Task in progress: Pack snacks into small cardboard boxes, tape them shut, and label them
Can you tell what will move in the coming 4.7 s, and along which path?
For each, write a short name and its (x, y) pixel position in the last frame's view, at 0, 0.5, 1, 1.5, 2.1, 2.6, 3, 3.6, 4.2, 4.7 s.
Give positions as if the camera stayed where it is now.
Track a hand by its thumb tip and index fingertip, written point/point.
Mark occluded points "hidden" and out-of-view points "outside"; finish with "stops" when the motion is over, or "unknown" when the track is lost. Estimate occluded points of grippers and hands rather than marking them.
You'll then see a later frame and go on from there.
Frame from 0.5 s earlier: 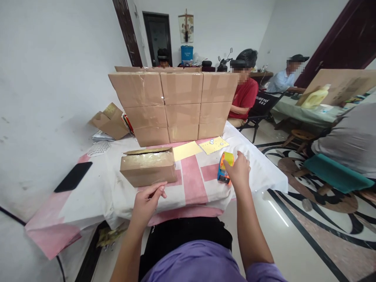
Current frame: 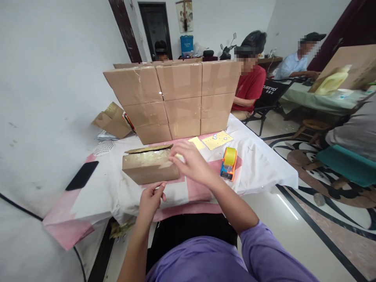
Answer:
small cardboard box with taped flaps: (151, 164) (151, 164) (148, 163) (147, 164) (146, 165) (146, 165) (142, 168) (145, 164) stops
small blue-edged label sticker: hidden hidden (176, 160) (177, 160) (177, 159) (177, 160) (176, 160) (191, 152) (203, 143) (210, 138)
left hand: (167, 183)/(168, 185) (156, 166)/(158, 159) (156, 170)/(157, 163) stops
right hand: (168, 159)/(170, 163) (154, 150)/(154, 150) (180, 149)/(180, 150) (175, 161)/(175, 160) (178, 160)/(178, 160) (176, 162)/(176, 159) (176, 159)/(176, 160) (194, 155)/(191, 155) (208, 143)/(210, 141) (213, 138)/(209, 138)

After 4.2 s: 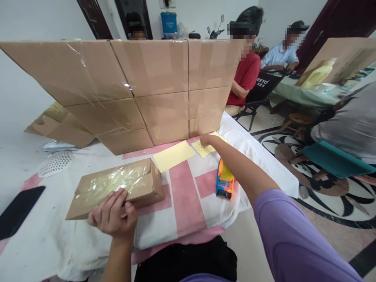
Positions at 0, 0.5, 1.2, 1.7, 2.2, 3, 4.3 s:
small cardboard box with taped flaps: (116, 188) (115, 187) (114, 186) (111, 189) (119, 183) (114, 188) (280, 142)
small blue-edged label sticker: (193, 153) (202, 143) (202, 146) stops
right hand: (199, 147)/(201, 144) (205, 142)/(199, 142) (161, 180)/(160, 173) (159, 200)/(153, 180) (154, 203)/(154, 177) (153, 204)/(156, 176) (273, 161)/(321, 149)

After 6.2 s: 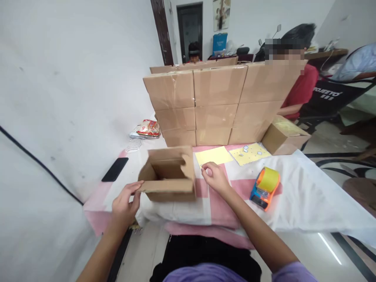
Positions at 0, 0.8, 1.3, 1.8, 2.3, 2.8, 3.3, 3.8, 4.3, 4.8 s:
small cardboard box with notched flaps: (168, 175) (177, 182) (184, 178) (175, 178) (175, 177) (175, 178) (174, 178) (175, 179) (174, 180) (172, 171)
small blue-edged label sticker: hidden hidden hidden hidden (202, 186) (207, 179) (211, 160) stops
small blue-edged label sticker: hidden hidden (212, 171) (212, 171) (212, 171) (212, 171) (212, 171) (210, 168) (214, 156) hidden
left hand: (137, 191)/(141, 188) (143, 202)/(147, 198) (141, 203)/(146, 200) (144, 201)/(147, 194) (146, 200)/(146, 192) (146, 200)/(147, 193) (146, 199)/(147, 191) (147, 198)/(147, 191) (146, 201)/(147, 193) (142, 192)/(148, 184)
right hand: (204, 170)/(202, 171) (209, 183)/(207, 165) (202, 197)/(205, 167) (207, 183)/(203, 180) (205, 184)/(203, 186) (210, 182)/(212, 181) (212, 158)/(212, 156) (213, 169)/(209, 171) (215, 157)/(210, 155) (186, 206)/(186, 172)

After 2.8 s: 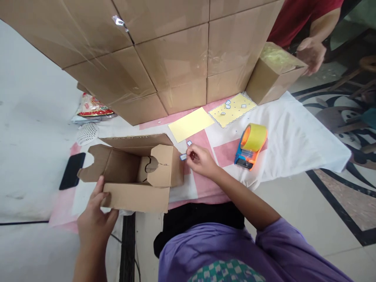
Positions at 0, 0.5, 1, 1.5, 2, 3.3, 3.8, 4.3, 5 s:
small cardboard box with notched flaps: (134, 173) (136, 173) (139, 174) (140, 175) (132, 175) (139, 151) (136, 152) (118, 152) (125, 150)
white and brown snack packet: hidden hidden hidden hidden hidden (67, 113) (67, 102) (13, 127) (131, 150)
small blue-edged label sticker: (183, 157) (188, 128) stops
small blue-edged label sticker: (189, 143) (189, 143) (187, 140) (188, 124) hidden hidden hidden hidden hidden
left hand: (114, 201)/(111, 195) (116, 199)/(111, 192) (117, 197)/(112, 192) (117, 200)/(113, 194) (107, 194)/(109, 184) (82, 132)/(76, 134) (67, 102)/(71, 105) outside/(7, 135) (115, 151)/(119, 155)
right hand: (188, 158)/(189, 157) (189, 126)/(190, 124) (192, 140)/(188, 143) (191, 125)/(186, 123) (163, 195)/(146, 162) (172, 153)/(177, 137) (171, 153)/(170, 141) (162, 160)/(160, 141) (162, 158)/(164, 134)

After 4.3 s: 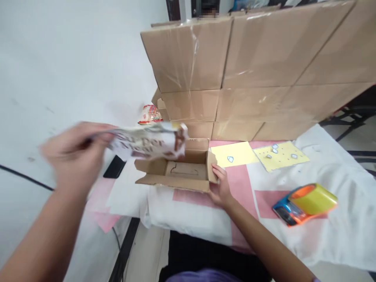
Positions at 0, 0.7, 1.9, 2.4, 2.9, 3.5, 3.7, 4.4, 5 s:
orange and blue tape dispenser with yellow roll: (305, 204) (305, 204) (305, 204) (305, 204) (298, 203) (229, 238) (224, 229) (227, 207) (244, 211)
small cardboard box with notched flaps: (177, 169) (187, 170) (188, 174) (186, 172) (191, 187) (186, 198) stops
white and brown snack packet: (146, 142) (188, 170) hidden hidden hidden hidden hidden hidden hidden
left hand: (122, 142)/(125, 139) (170, 165)/(169, 167) (176, 162)/(176, 150) (186, 179)/(180, 157) (191, 184)/(174, 162) (232, 261)/(230, 262) (225, 252)/(224, 251) (227, 243)/(225, 246) (244, 272)/(234, 275)
right hand: (205, 187)/(213, 169) (211, 187)/(221, 166) (209, 192)/(210, 174) (337, 221)/(375, 233) (308, 208)/(301, 203) (307, 235)/(283, 225) (278, 252)/(260, 241) (238, 216)/(236, 212) (282, 221)/(265, 215)

